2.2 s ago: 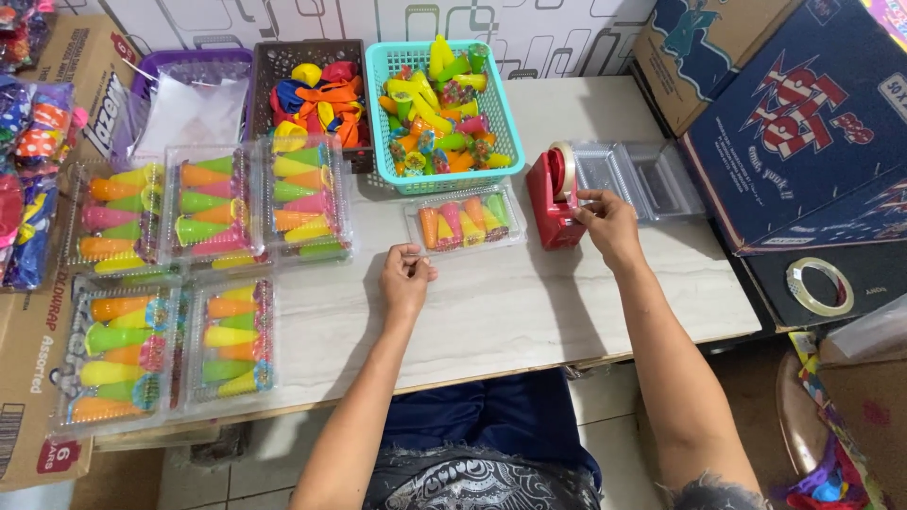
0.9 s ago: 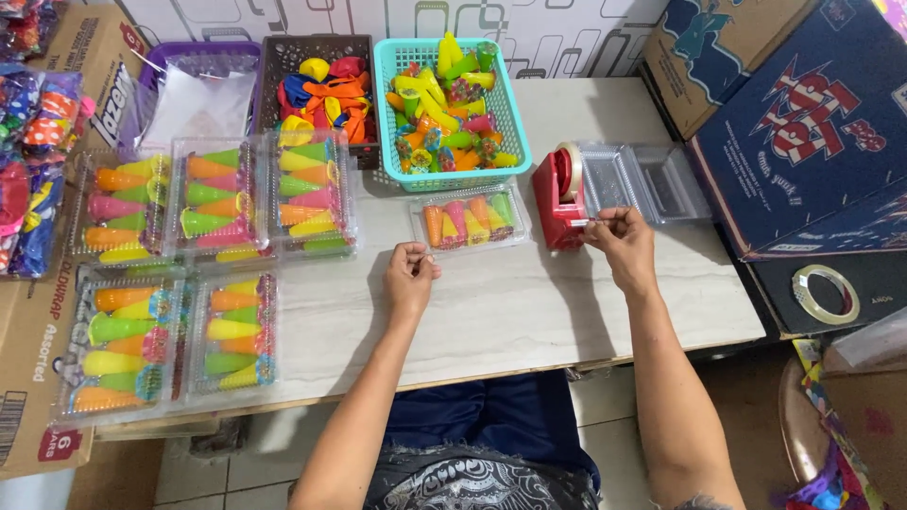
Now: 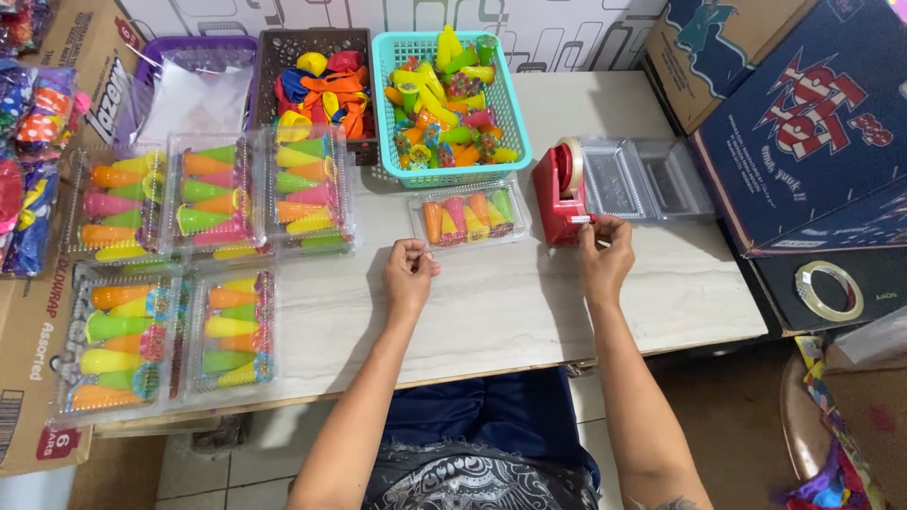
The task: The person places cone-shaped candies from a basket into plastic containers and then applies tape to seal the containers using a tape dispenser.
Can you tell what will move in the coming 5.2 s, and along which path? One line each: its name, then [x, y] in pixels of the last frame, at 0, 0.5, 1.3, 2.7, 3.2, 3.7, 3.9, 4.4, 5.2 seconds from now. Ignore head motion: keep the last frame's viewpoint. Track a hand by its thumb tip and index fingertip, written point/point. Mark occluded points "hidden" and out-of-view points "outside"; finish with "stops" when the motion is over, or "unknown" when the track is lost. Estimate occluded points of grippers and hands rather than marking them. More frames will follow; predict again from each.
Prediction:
strip of clear tape: hidden [543, 245] [450, 251] [449, 256] [450, 253] hidden hidden hidden hidden
left hand: [426, 257]/[422, 248] [432, 257]/[423, 249] [434, 258]/[423, 251] [433, 258]/[424, 252] [433, 257]/[424, 252] [431, 248]/[421, 243] [432, 255]/[423, 247] [447, 257]/[444, 233] [451, 259]/[447, 237]
right hand: [589, 227]/[602, 223] [552, 243]/[562, 235] [447, 260]/[458, 244] [460, 254]/[463, 255] [459, 252]/[467, 250] [523, 253]/[533, 252] [571, 248]/[584, 250] [600, 217]/[599, 206] [590, 210]/[592, 198]

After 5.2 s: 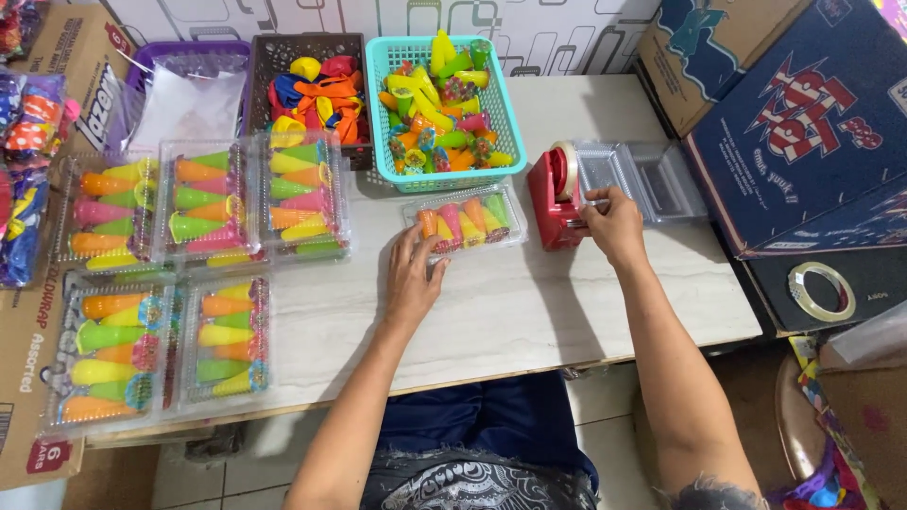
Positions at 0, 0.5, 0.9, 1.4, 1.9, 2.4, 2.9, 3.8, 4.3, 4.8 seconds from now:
left hand: [445, 262]/[440, 240] [444, 262]/[440, 240] [444, 261]/[439, 240] [444, 262]/[439, 240] [443, 262]/[439, 240] [442, 261]/[439, 240] [442, 261]/[439, 239] [485, 268]/[485, 259] [480, 257]/[480, 256] [486, 250]/[492, 244]
right hand: [582, 212]/[585, 201] [587, 223]/[593, 208] [585, 229]/[600, 228] [582, 231]/[594, 229] [585, 230]/[597, 228] [583, 230]/[598, 225] [582, 231]/[592, 220] [531, 251]/[540, 234] stops

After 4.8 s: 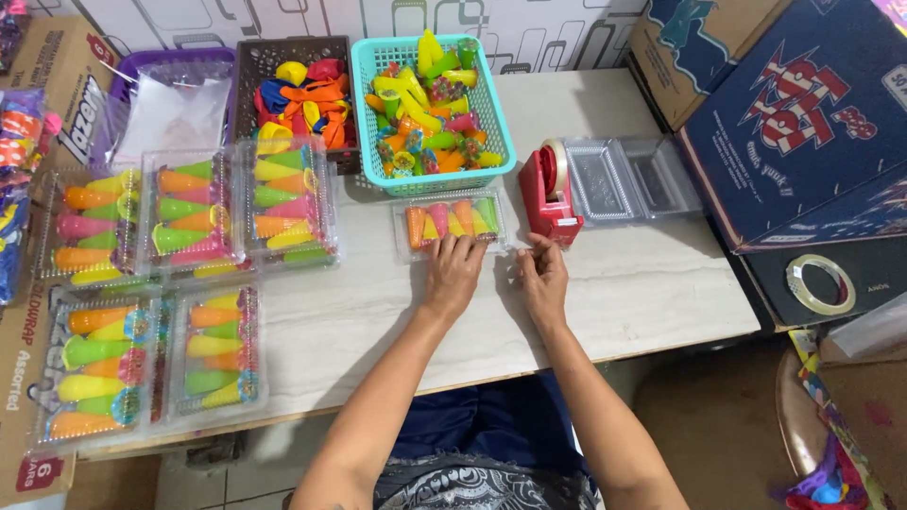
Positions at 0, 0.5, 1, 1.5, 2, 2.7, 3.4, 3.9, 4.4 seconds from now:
left hand: [478, 252]/[484, 246] [483, 249]/[480, 254] [482, 247]/[478, 256] [483, 246]/[479, 255] [481, 248]/[478, 256] [481, 251]/[480, 258] [451, 237]/[445, 213] [418, 233]/[413, 207] [398, 238]/[403, 225]
right hand: [521, 251]/[528, 237] [503, 251]/[514, 234] [506, 252]/[521, 236] [513, 248]/[528, 241] [517, 251]/[523, 248] [502, 249]/[523, 247] [486, 240]/[491, 219] [489, 237]/[501, 211] [507, 230]/[502, 219]

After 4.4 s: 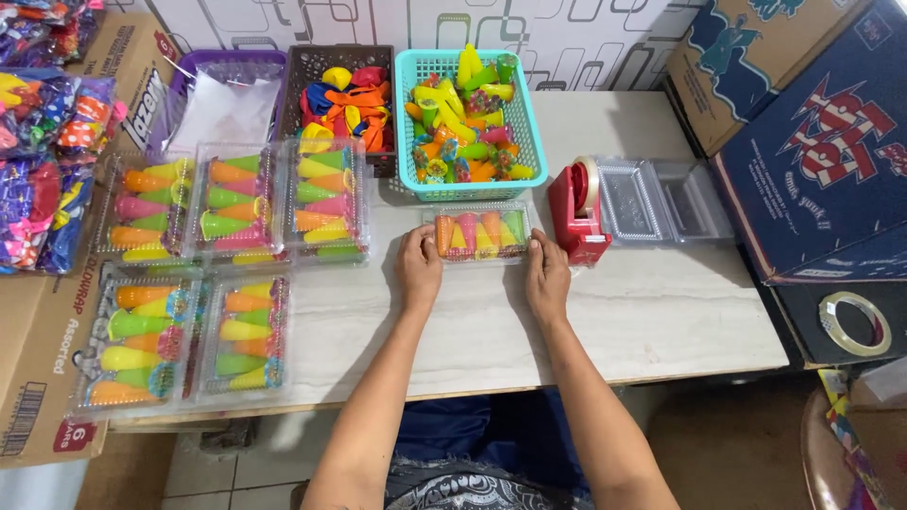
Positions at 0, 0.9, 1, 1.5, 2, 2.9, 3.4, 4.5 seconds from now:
clear plastic container of cone candies: [480, 234] [475, 235] [478, 237] [482, 240] [478, 238] [453, 272] [337, 318] [115, 356]
left hand: [428, 242]/[434, 230] [431, 240]/[427, 232] [429, 241]/[426, 232] [470, 238]/[471, 219] [424, 227]/[416, 214] [391, 289]/[389, 279] [269, 366]/[261, 351] [75, 442]/[57, 438]
right hand: [537, 242]/[532, 231] [528, 244]/[530, 233] [528, 245]/[531, 232] [503, 241]/[504, 224] [533, 218]/[533, 207] [502, 233]/[498, 220] [396, 260]/[378, 248] [152, 291]/[118, 270]

